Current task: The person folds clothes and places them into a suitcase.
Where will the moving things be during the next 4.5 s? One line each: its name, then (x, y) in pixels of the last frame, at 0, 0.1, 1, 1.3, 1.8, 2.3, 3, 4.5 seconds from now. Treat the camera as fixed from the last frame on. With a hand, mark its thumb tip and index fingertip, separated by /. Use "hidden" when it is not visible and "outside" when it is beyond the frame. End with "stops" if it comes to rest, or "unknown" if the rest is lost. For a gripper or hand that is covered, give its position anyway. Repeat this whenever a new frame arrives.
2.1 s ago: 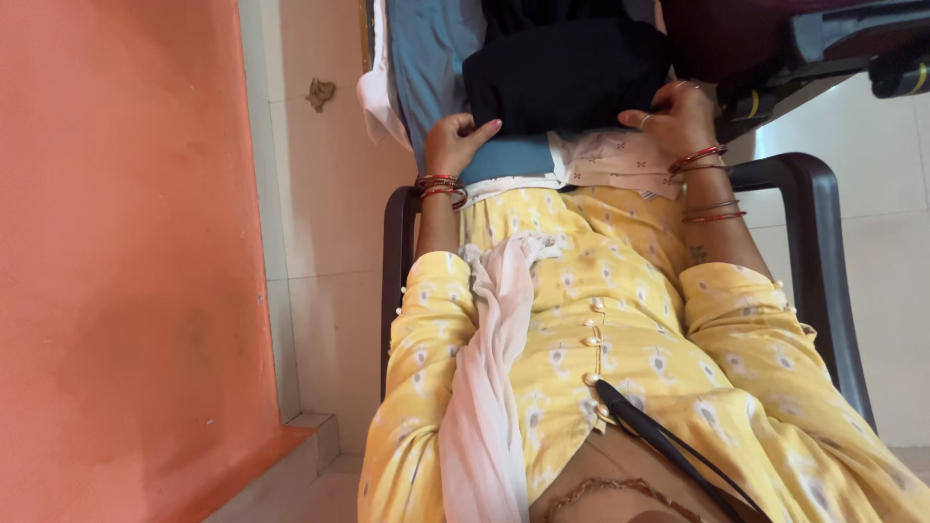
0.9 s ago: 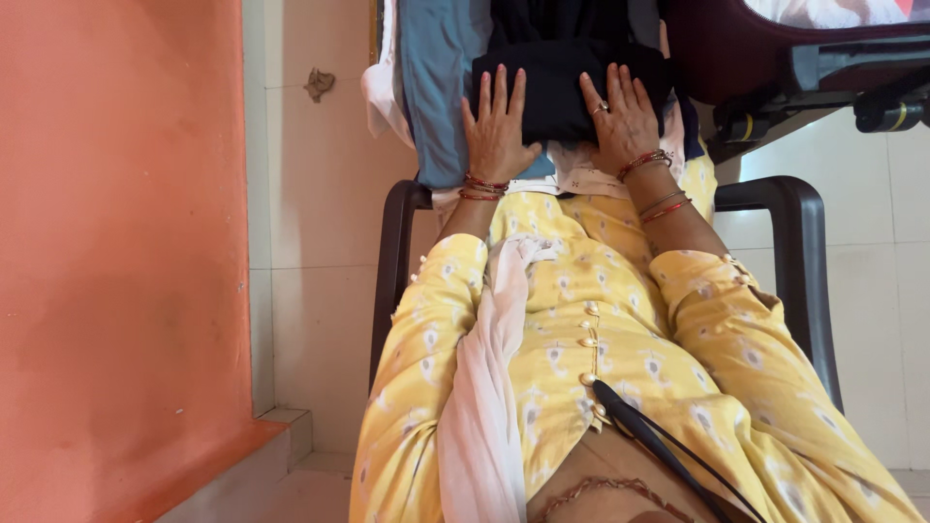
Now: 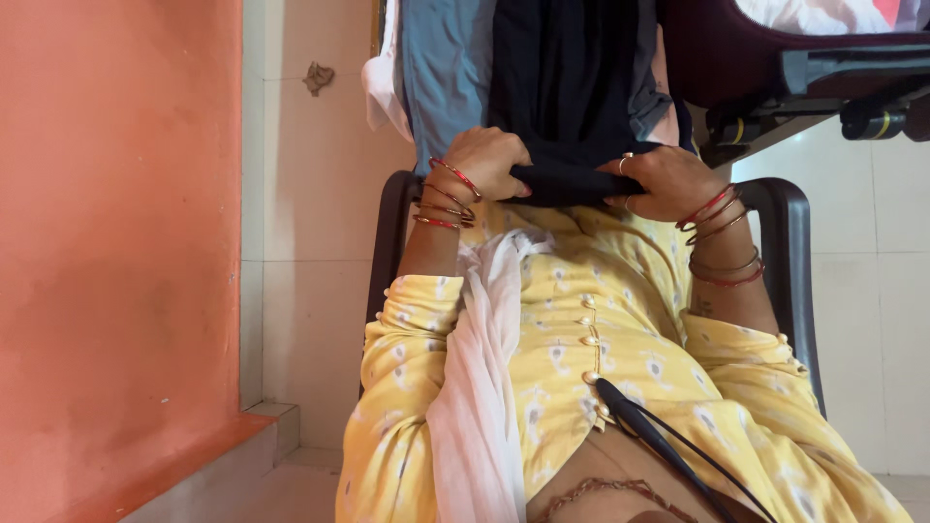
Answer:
black garment: (570, 145) (573, 141) (566, 86) (562, 83) (569, 77) (567, 77) (570, 77) (572, 114)
left hand: (523, 192)/(527, 164) (522, 176)/(519, 150) (493, 89)/(482, 83) (484, 85)/(480, 85) (516, 115)/(479, 116) (486, 109)/(465, 117) (567, 97)/(547, 48) (514, 175)/(520, 141)
right hand: (614, 202)/(598, 172) (611, 182)/(608, 150) (641, 88)/(652, 77) (655, 73)/(661, 66) (637, 104)/(659, 126) (656, 100)/(667, 114) (565, 133)/(597, 54) (653, 177)/(615, 136)

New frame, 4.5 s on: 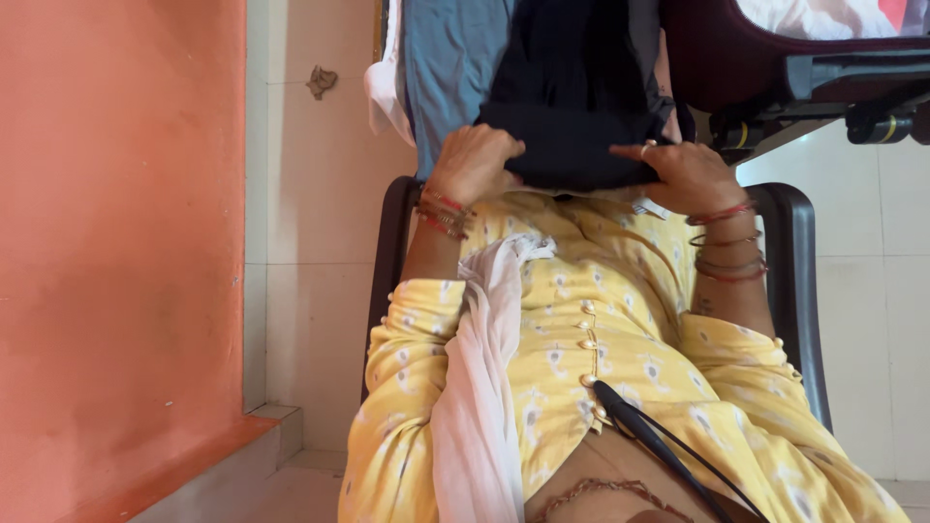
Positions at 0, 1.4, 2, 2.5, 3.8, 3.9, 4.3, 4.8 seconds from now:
black garment: (573, 123) (570, 80) (572, 81) (573, 77) (566, 67) (564, 69) (573, 87) (551, 91)
left hand: (515, 184)/(522, 150) (511, 96)/(483, 114) (484, 89)/(466, 118) (506, 134)/(481, 114) (496, 118)/(518, 115) (500, 116)/(524, 109) (502, 114)/(530, 98) (484, 129)/(511, 117)
right hand: (653, 186)/(615, 146) (657, 84)/(669, 92) (662, 88)/(671, 106) (630, 134)/(663, 112) (589, 93)/(580, 57) (592, 87)/(578, 60) (547, 144)/(558, 102) (589, 75)/(610, 16)

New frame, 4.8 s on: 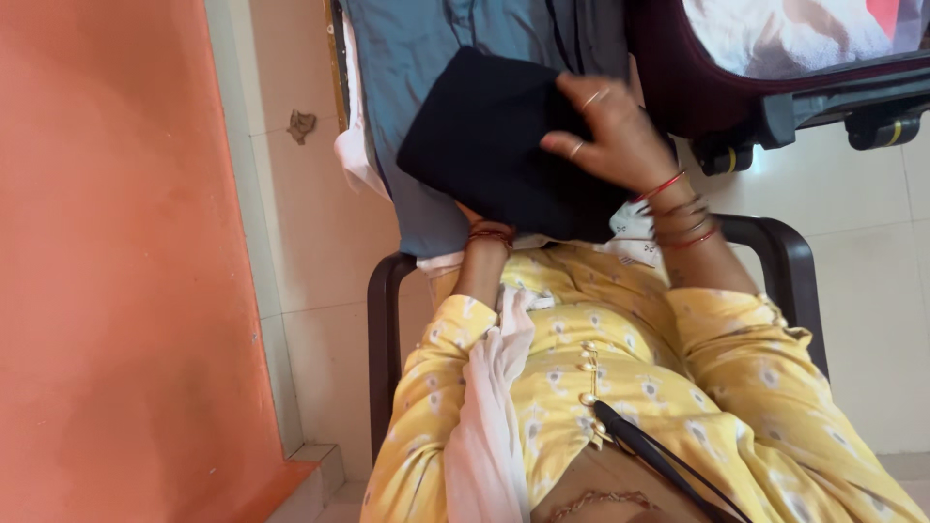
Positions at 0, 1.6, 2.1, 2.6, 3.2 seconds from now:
black garment: (520, 145) outside outside outside outside
left hand: (463, 181)/(488, 162) outside (804, 42)/outside (776, 47)/(774, 12) outside
right hand: (551, 146)/(563, 83) outside outside unknown

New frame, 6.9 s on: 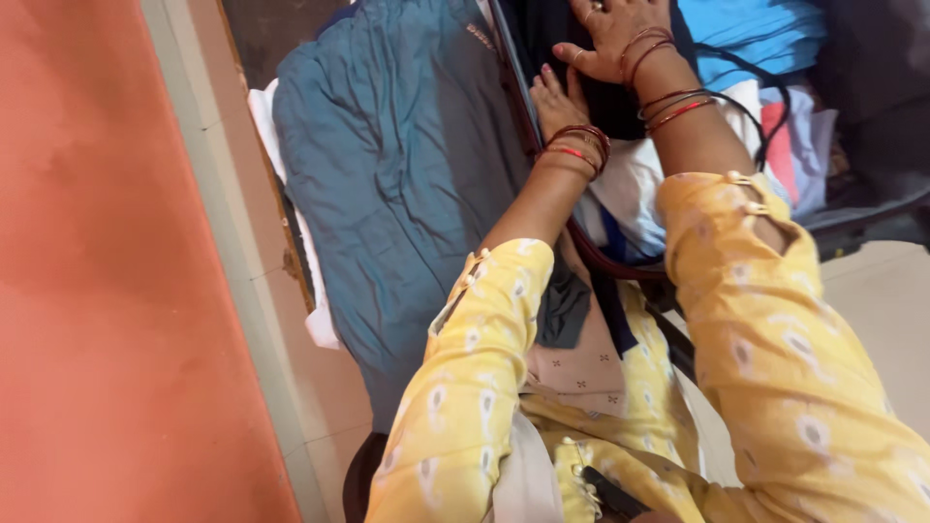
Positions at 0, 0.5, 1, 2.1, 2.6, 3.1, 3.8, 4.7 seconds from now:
black garment: (596, 61) (606, 58) (607, 66) (638, 135) hidden hidden hidden hidden
blue-grey trousers: (404, 196) (404, 196) (404, 196) (404, 196) (404, 196) (404, 196) (449, 408) (463, 413)
left hand: (575, 134)/(566, 62) (614, 155)/(580, 54) (605, 193)/(582, 111) (533, 323)/(498, 261) (534, 380)/(501, 309) (519, 430)/(496, 371) (425, 398)/(362, 402) (444, 451)/(434, 419)

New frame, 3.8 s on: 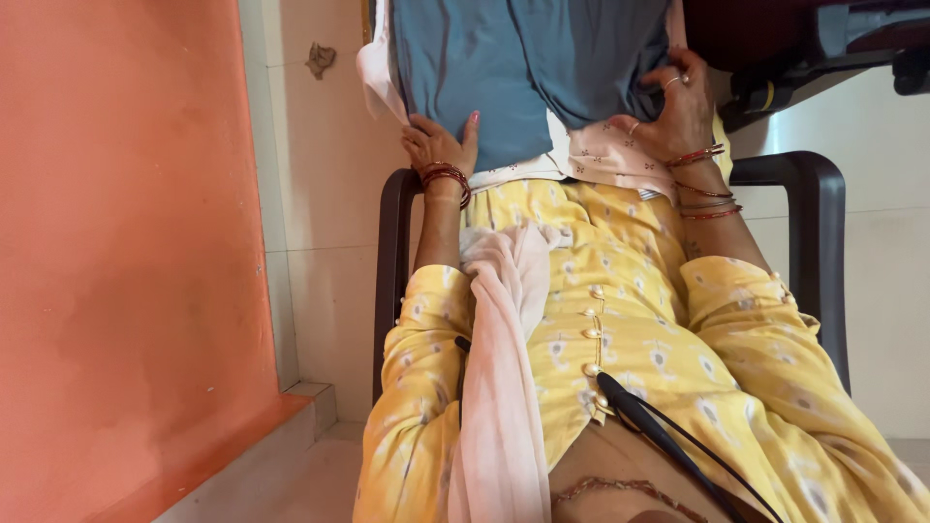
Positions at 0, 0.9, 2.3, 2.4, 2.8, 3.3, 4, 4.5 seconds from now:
blue-grey trousers: (530, 55) (550, 46) (534, 42) (535, 47) (528, 63) (530, 57) (532, 62) (535, 52)
left hand: (478, 115)/(410, 117) (499, 134)/(489, 118) (542, 130)/(559, 125) (544, 132)/(562, 131) (579, 151)/(580, 148) (566, 133)/(573, 149) (567, 147)/(576, 159) (578, 179)/(581, 181)
right hand: (617, 120)/(650, 79) (656, 95)/(670, 84) (610, 109)/(608, 57) (571, 154)/(559, 91) (580, 198)/(588, 115) (595, 137)/(598, 130) (573, 162)/(571, 158) (562, 130)/(577, 91)

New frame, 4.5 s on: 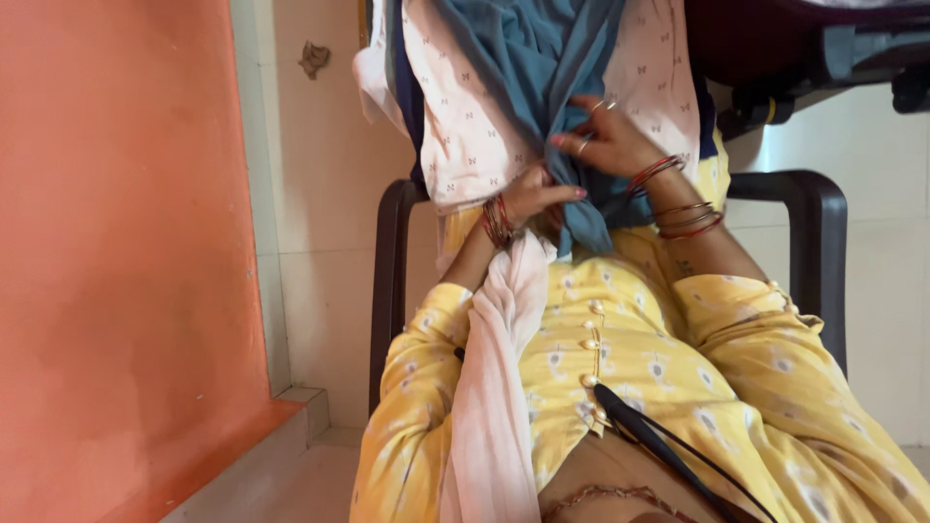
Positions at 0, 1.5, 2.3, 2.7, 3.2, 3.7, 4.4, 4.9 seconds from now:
blue-grey trousers: (538, 65) outside outside outside (490, 13) (550, 24) outside outside
left hand: (577, 191)/(580, 191) outside outside (463, 32)/(425, 1) (484, 71)/(440, 62) (514, 115)/(515, 110) outside outside
right hand: (562, 141)/(576, 101) (542, 115)/(536, 79) (533, 124)/(527, 85) (533, 133)/(517, 100) (552, 108)/(588, 66) (631, 172)/(617, 139) outside outside

